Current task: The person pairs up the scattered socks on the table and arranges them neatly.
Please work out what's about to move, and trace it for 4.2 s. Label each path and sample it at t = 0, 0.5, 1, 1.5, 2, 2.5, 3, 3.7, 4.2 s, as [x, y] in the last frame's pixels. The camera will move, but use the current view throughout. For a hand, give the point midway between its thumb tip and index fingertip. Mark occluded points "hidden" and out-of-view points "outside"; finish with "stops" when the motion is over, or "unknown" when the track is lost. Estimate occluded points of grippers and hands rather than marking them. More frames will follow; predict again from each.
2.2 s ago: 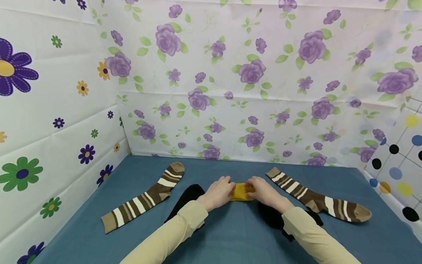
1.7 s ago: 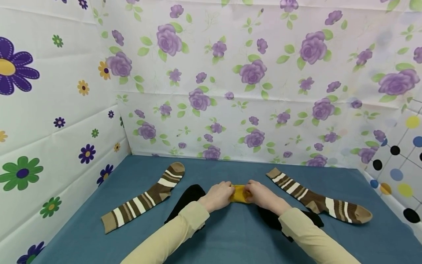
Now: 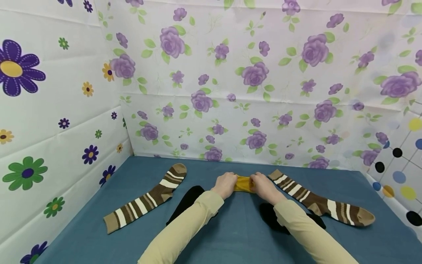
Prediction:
pair of yellow socks: [243, 184] [243, 179] [242, 177] stops
left hand: [231, 182] [231, 181] [231, 183] [232, 180] [232, 177] [232, 178] [228, 181] [219, 183] [214, 189]
right hand: [247, 185] [247, 180] [247, 178] [246, 175] [247, 172] [255, 172] [260, 174] [260, 178] [250, 178]

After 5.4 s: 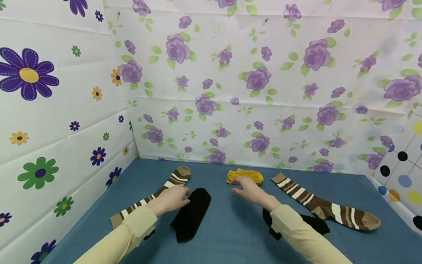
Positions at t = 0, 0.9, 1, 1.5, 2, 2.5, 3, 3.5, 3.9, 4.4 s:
left hand: [188, 197] [179, 204] [179, 205] [179, 208] [178, 212] [177, 216] [175, 218] [178, 211] [179, 204] [178, 214]
right hand: [227, 186] [217, 189] [215, 189] [207, 189] [203, 187] [201, 189] [199, 190] [202, 191] [205, 192] [209, 192]

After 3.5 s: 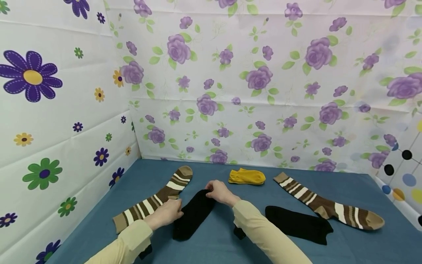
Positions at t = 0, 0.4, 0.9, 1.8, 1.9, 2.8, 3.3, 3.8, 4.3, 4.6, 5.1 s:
black ankle sock: [194, 214] [194, 213] [198, 212] [204, 202] [205, 200] [218, 196] [224, 196] [230, 194] [234, 194] [237, 194] [242, 198]
left hand: [180, 211] [182, 204] [181, 214] [189, 197] [190, 195] [203, 186] [208, 185] [213, 183] [216, 183] [221, 183] [224, 185]
right hand: [204, 191] [207, 192] [211, 192] [221, 188] [223, 187] [236, 185] [241, 186] [247, 185] [252, 185] [255, 186] [260, 190]

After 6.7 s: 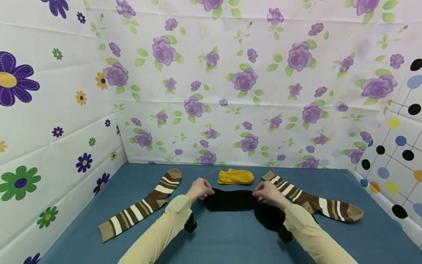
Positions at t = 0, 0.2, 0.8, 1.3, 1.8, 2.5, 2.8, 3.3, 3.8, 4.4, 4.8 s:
black ankle sock: [273, 218] [273, 218] [273, 218] [273, 218] [273, 218] [273, 218] [273, 218] [273, 218] [293, 223] [293, 225] [287, 226]
left hand: [211, 190] [210, 189] [216, 189] [223, 193] [232, 196] [243, 201] [247, 203] [256, 211] [262, 205] [261, 215] [263, 206]
right hand: [251, 192] [253, 190] [260, 191] [268, 192] [274, 193] [286, 196] [290, 198] [290, 204] [295, 209] [285, 209] [285, 214]

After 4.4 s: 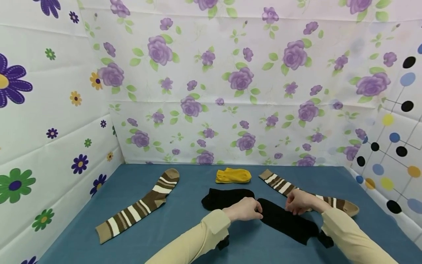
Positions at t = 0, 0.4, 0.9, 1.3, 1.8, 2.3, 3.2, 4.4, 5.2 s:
black ankle sock: [287, 222] [283, 223] [284, 225] [287, 223] [284, 219] [283, 220] [272, 218] [276, 221] [267, 209]
left hand: [259, 213] [260, 204] [267, 217] [278, 238] [282, 243] [273, 234] [253, 219] [262, 218] [247, 203]
right hand: [282, 207] [282, 212] [275, 195] [268, 194] [263, 194] [272, 195] [270, 191] [274, 196] [275, 193]

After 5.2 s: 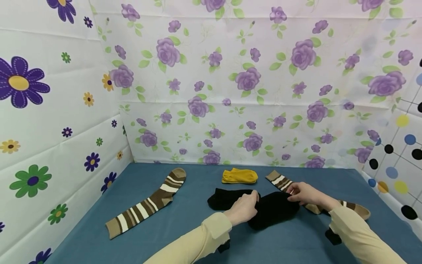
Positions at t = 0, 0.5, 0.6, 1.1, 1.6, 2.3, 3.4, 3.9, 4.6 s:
black ankle sock: [273, 210] [266, 201] [264, 200] [258, 195] [249, 193] [240, 192] [237, 197] [235, 199] [235, 200]
left hand: [253, 203] [244, 191] [242, 190] [234, 186] [225, 182] [217, 183] [216, 187] [214, 188] [219, 192]
right hand: [282, 195] [278, 192] [278, 192] [272, 189] [265, 187] [256, 187] [253, 191] [253, 191] [246, 190]

